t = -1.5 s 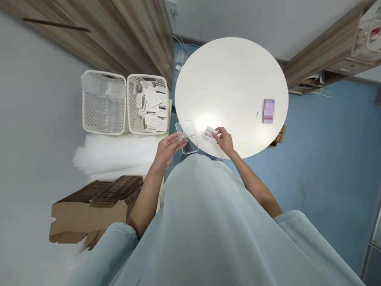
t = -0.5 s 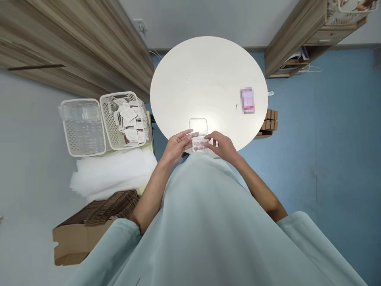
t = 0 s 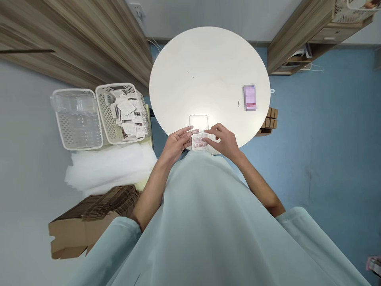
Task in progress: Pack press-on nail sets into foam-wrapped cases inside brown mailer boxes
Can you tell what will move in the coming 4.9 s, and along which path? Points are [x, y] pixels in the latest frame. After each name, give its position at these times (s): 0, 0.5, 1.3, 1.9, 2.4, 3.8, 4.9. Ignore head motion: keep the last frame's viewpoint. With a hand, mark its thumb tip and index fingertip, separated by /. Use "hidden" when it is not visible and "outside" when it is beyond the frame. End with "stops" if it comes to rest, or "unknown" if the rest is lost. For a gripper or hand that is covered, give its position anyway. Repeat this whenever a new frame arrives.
clear hinged plastic case: [199, 133] [195, 137] [192, 136] [182, 135] [174, 136] [179, 135] [179, 135]
card of pink press-on nails: [200, 141] [195, 147] [192, 136] [182, 136] [174, 136] [179, 135] [179, 135]
left hand: [193, 132]/[194, 127] [188, 137]/[190, 132] [184, 131]/[186, 125] [177, 142]/[175, 134] [171, 140]/[169, 137] [161, 166]/[161, 160] [124, 168]/[126, 167]
right hand: [204, 137]/[203, 133] [199, 114]/[199, 120] [198, 143]/[203, 141] [184, 139]/[192, 146] [177, 139]/[182, 145] [188, 149]/[187, 150] [157, 167]/[160, 164]

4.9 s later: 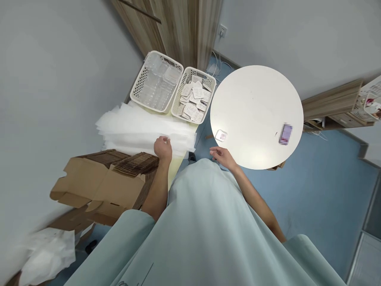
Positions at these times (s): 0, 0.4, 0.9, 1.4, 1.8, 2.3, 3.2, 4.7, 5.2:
white foam wrap sheet: [164, 141] [164, 141] [227, 143] [258, 134] [249, 138] [253, 132] [250, 129] [246, 130] [247, 133]
left hand: [168, 139]/[168, 139] [177, 140]/[178, 141] [237, 144]/[236, 146] [261, 143]/[262, 145] [245, 146]/[241, 145] [241, 144]/[243, 137] [237, 137]/[237, 138] [225, 137]/[225, 133] [219, 138]/[224, 133]
right hand: [210, 151]/[209, 150] [209, 147]/[207, 144] [244, 141]/[240, 142] [269, 147]/[266, 149] [257, 149]/[256, 152] [249, 146]/[251, 149] [249, 138]/[249, 143] [251, 145]/[251, 147] [257, 150]/[256, 151]

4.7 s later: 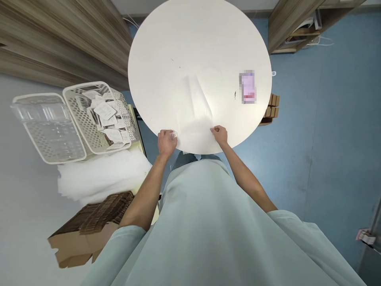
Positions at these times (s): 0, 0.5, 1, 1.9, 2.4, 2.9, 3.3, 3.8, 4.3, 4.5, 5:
clear hinged plastic case: [173, 137] [172, 137] [194, 137] [200, 137] hidden hidden hidden hidden hidden hidden hidden
card of pink press-on nails: [173, 137] [172, 137] [194, 137] [201, 137] hidden hidden hidden hidden hidden hidden hidden
white foam wrap sheet: [195, 115] [201, 115] [204, 112] [207, 111] [194, 110] [195, 111] [195, 111] [197, 113] [196, 112] [195, 113] [190, 110]
left hand: [175, 138]/[174, 132] [170, 143]/[174, 132] [192, 143]/[194, 131] [197, 143]/[202, 132] [193, 137]/[191, 137] [191, 138]/[192, 140] [191, 138]/[192, 139] [200, 151]/[203, 137] [196, 146]/[202, 135] [196, 146]/[201, 136] [196, 140]/[189, 128]
right hand: [211, 129]/[213, 130] [222, 128]/[222, 130] [220, 125]/[220, 126] [215, 141]/[215, 143] [194, 144]/[194, 147] [203, 138]/[206, 138] [201, 139]/[203, 139] [201, 138]/[204, 140] [209, 141]/[205, 133] [209, 143]/[201, 136] [201, 132]/[201, 130]

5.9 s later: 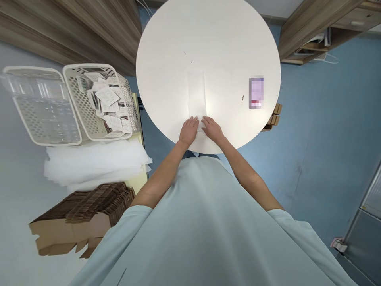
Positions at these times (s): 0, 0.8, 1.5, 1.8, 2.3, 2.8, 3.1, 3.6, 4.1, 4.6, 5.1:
white foam wrap sheet: [197, 100] [202, 112] [200, 111] [200, 109] [201, 130] [201, 124] [201, 123] [201, 127] [201, 136] [199, 129] [197, 128]
left hand: [196, 128]/[201, 119] [196, 135]/[196, 128] [197, 128]/[193, 118] [202, 133]/[201, 118] [198, 150]/[200, 139] [197, 133]/[198, 124] [195, 131]/[197, 118] [196, 141]/[199, 127] [195, 143]/[199, 137] [196, 131]/[195, 129] [191, 134]/[185, 126]
right hand: [203, 127]/[199, 120] [206, 133]/[205, 128] [206, 124]/[210, 117] [203, 129]/[200, 118] [204, 147]/[202, 138] [206, 133]/[205, 127] [206, 132]/[205, 121] [205, 138]/[202, 127] [204, 144]/[202, 137] [204, 131]/[201, 124] [203, 131]/[204, 126]

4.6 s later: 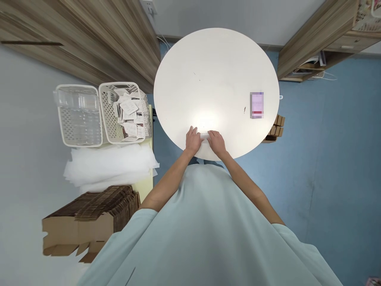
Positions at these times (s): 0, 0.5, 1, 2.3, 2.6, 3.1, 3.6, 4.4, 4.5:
white foam wrap sheet: [205, 137] [203, 136] [194, 134] [176, 132] stops
brown cardboard mailer box: [79, 235] [79, 235] [79, 235] [79, 235] [79, 235] [82, 236] [81, 238] [69, 257] [65, 262]
left hand: [202, 138]/[201, 136] [197, 141]/[192, 133] [191, 138]/[190, 136] [160, 183]/[157, 175] [149, 199]/[146, 191] [112, 231]/[108, 227] [102, 231]/[109, 222] [55, 285]/[62, 268] outside
right hand: [209, 137]/[207, 132] [208, 138]/[209, 134] [194, 138]/[199, 139] [187, 162]/[187, 161] [170, 169]/[170, 167] [142, 206]/[144, 202] [118, 234]/[115, 226] [122, 233]/[120, 227] [116, 237]/[118, 231]

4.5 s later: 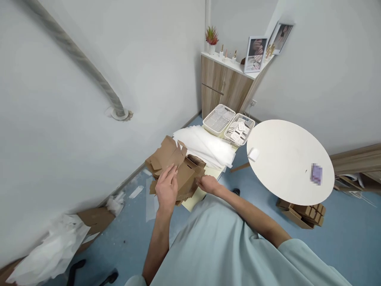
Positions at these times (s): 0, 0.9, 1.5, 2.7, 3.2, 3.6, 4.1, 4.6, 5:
brown cardboard mailer box: [176, 170] [298, 153] [286, 162] [281, 164] stops
left hand: [175, 173]/[179, 165] [286, 164]/[301, 164] [275, 174]/[280, 177] unknown
right hand: [199, 183]/[198, 182] [317, 167]/[313, 174] [301, 175]/[295, 182] [277, 179]/[284, 164] stops

